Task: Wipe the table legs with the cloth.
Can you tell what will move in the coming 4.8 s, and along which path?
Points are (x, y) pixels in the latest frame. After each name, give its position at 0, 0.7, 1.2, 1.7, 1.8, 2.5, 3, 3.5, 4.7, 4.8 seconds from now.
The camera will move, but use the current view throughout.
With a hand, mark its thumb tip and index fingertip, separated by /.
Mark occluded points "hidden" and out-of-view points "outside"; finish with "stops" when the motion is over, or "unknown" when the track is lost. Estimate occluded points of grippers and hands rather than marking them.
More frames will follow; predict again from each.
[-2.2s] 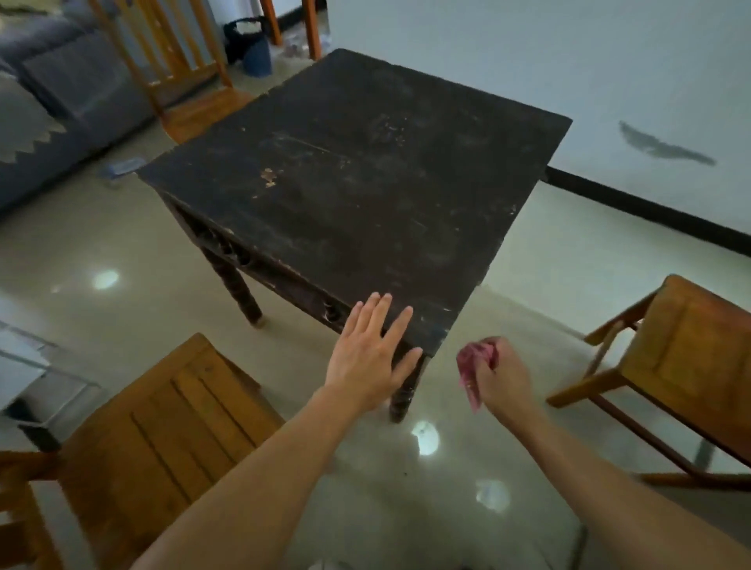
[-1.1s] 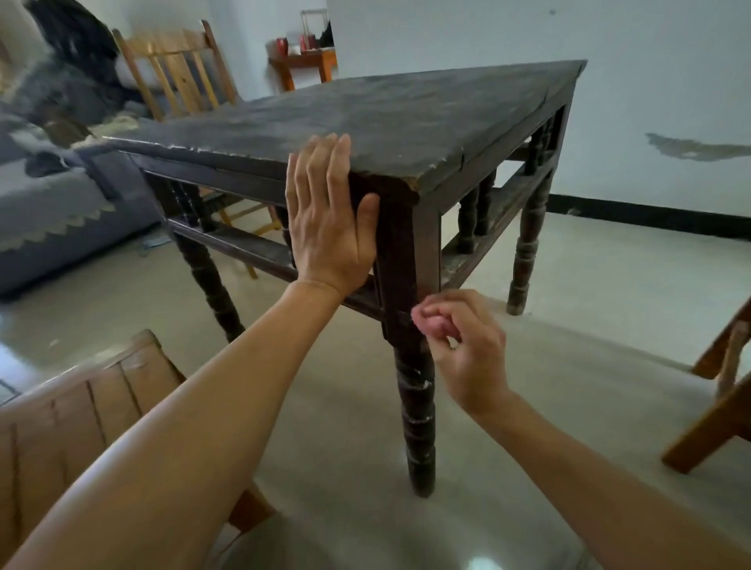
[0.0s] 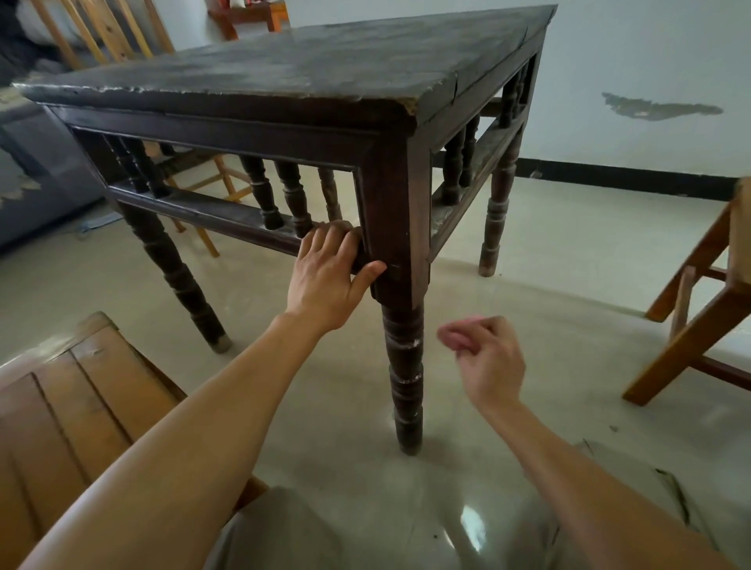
pink cloth: (458, 336) (446, 345) (414, 353) (419, 348) (411, 358) (418, 378) (442, 363) (389, 412) (478, 359) (461, 356)
left hand: (382, 253)/(355, 249) (404, 248)/(381, 232) (403, 248)/(377, 234) (402, 246)/(374, 237) (402, 245)/(374, 237) (404, 243)/(374, 238) (401, 242)/(369, 238) stops
right hand: (446, 335)/(442, 334) (448, 352)/(442, 338) (417, 362)/(409, 358) (428, 360)/(424, 336) (415, 368)/(407, 353) (427, 389)/(418, 374) (436, 373)/(440, 356) (384, 426)/(392, 404) (479, 375)/(479, 367) (463, 372)/(459, 360)

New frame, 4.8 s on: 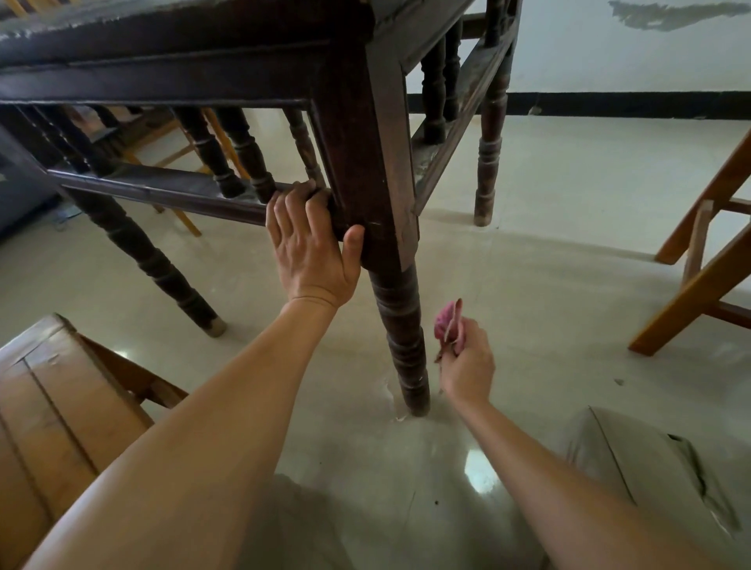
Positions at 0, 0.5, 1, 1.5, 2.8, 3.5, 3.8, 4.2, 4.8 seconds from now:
pink cloth: (449, 327) (448, 355) (394, 406) (417, 392) (368, 425) (433, 388) (358, 415) (431, 390) (389, 420)
right hand: (453, 344)/(447, 331) (448, 359)/(439, 344) (401, 408)/(401, 398) (414, 391)/(415, 382) (370, 419)/(367, 413) (430, 389)/(435, 382) (360, 416)/(367, 406) (421, 388)/(432, 388) (396, 413)/(389, 414)

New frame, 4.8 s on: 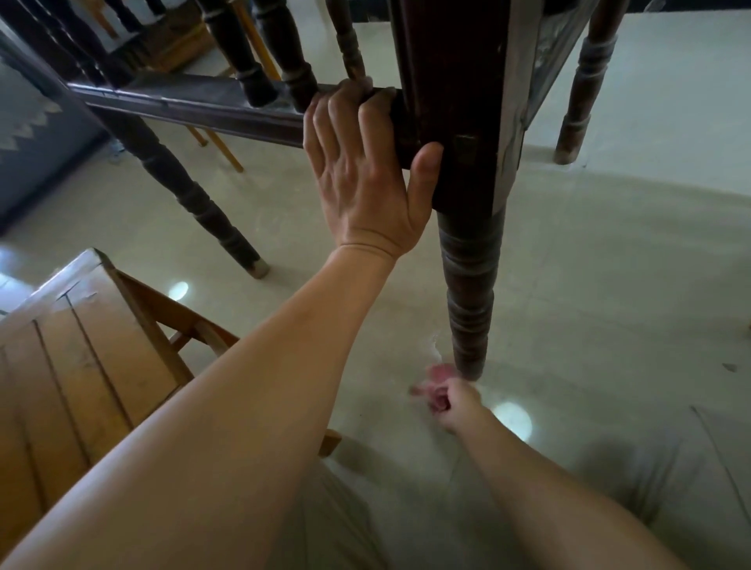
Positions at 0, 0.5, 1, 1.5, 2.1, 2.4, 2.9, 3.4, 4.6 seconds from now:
pink cloth: (437, 384) (419, 393) (413, 380) (472, 349) (511, 277) (496, 252) (520, 199) (491, 123) hidden
left hand: (423, 124)/(384, 110) (420, 122)/(377, 116) (418, 127)/(382, 106) (423, 123)/(382, 114) (430, 123)/(384, 114) (430, 130)/(387, 121) (423, 146)/(387, 110) (391, 173)/(368, 104) unknown
right hand: (446, 377)/(436, 378) (427, 390)/(424, 389) (420, 389)/(421, 379) (467, 372)/(476, 363) (549, 283)/(530, 269) (493, 279)/(487, 264) (533, 221)/(519, 218) (507, 131)/(494, 135) unknown

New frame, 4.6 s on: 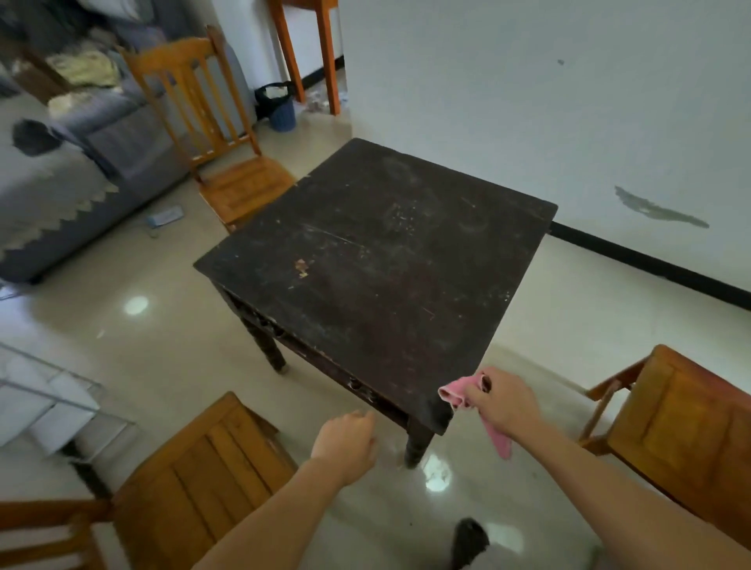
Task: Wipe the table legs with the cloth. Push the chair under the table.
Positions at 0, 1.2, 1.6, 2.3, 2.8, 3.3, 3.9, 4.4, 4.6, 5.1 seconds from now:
pink cloth: (472, 400) (408, 301) stops
wooden slat-back chair: (164, 499) (164, 499) (164, 499) (141, 534) (154, 517) (202, 506) (269, 436) (275, 415) (283, 409) (261, 390)
left hand: (378, 430)/(378, 415) (287, 407)/(286, 410) outside outside outside outside (113, 445)/(128, 461) (161, 420)/(167, 439) (168, 398)/(174, 416) (147, 340)/(147, 360)
right hand: (468, 382)/(477, 389) (321, 320)/(317, 301) (83, 564)/(98, 516) outside outside outside (236, 490)/(212, 449) (255, 455)/(262, 453) (247, 446)/(258, 445) (166, 427)/(197, 400)

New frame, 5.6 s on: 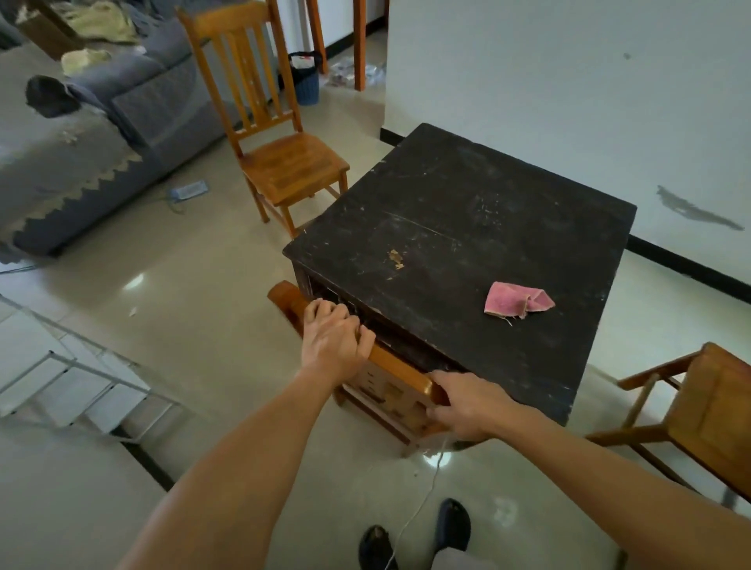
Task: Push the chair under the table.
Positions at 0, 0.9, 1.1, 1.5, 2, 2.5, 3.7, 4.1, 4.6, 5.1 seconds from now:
wooden slat-back chair: (375, 382) (358, 366) (355, 372) (351, 369) (283, 407) stops
wooden slat-back chair: (708, 417) (708, 417) (708, 417) (708, 417) (708, 417) (708, 417) (708, 417) (708, 417) (708, 417) outside
left hand: (364, 322)/(356, 338) (344, 298)/(331, 322) (334, 306)/(325, 328) (333, 306)/(323, 326) (463, 312)/(446, 310) outside/(743, 322) outside outside outside outside
right hand: (421, 405)/(418, 384) (400, 373)/(407, 375) (386, 385)/(395, 387) (371, 365)/(386, 378) (556, 362)/(558, 366) outside outside outside outside outside

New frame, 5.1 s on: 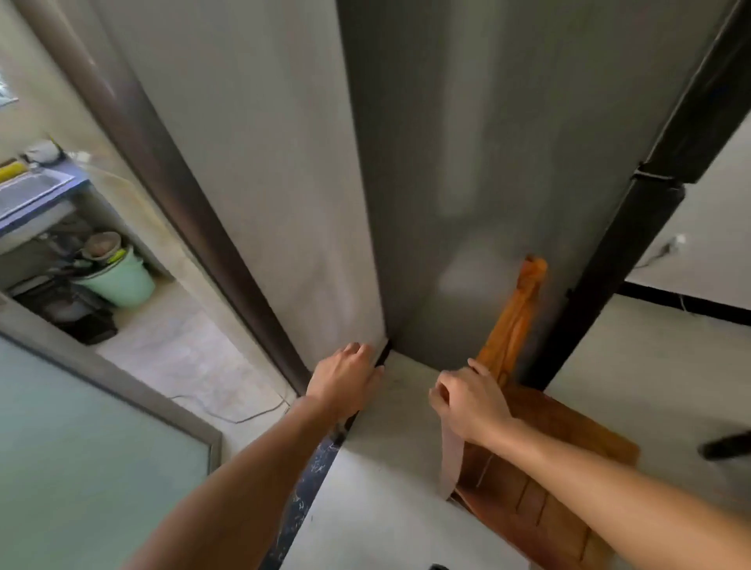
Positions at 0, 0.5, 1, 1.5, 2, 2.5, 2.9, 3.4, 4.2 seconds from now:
wooden slat-back chair: (516, 435) (536, 459) (567, 515) (599, 528) (684, 564) outside outside outside outside
left hand: (383, 365)/(372, 354) (491, 316)/(499, 300) (536, 390)/(562, 384) (627, 424)/(622, 410) outside outside outside outside outside
right hand: (429, 384)/(440, 396) (449, 407)/(453, 407) (525, 499)/(555, 495) (648, 531)/(649, 565) outside outside outside outside outside

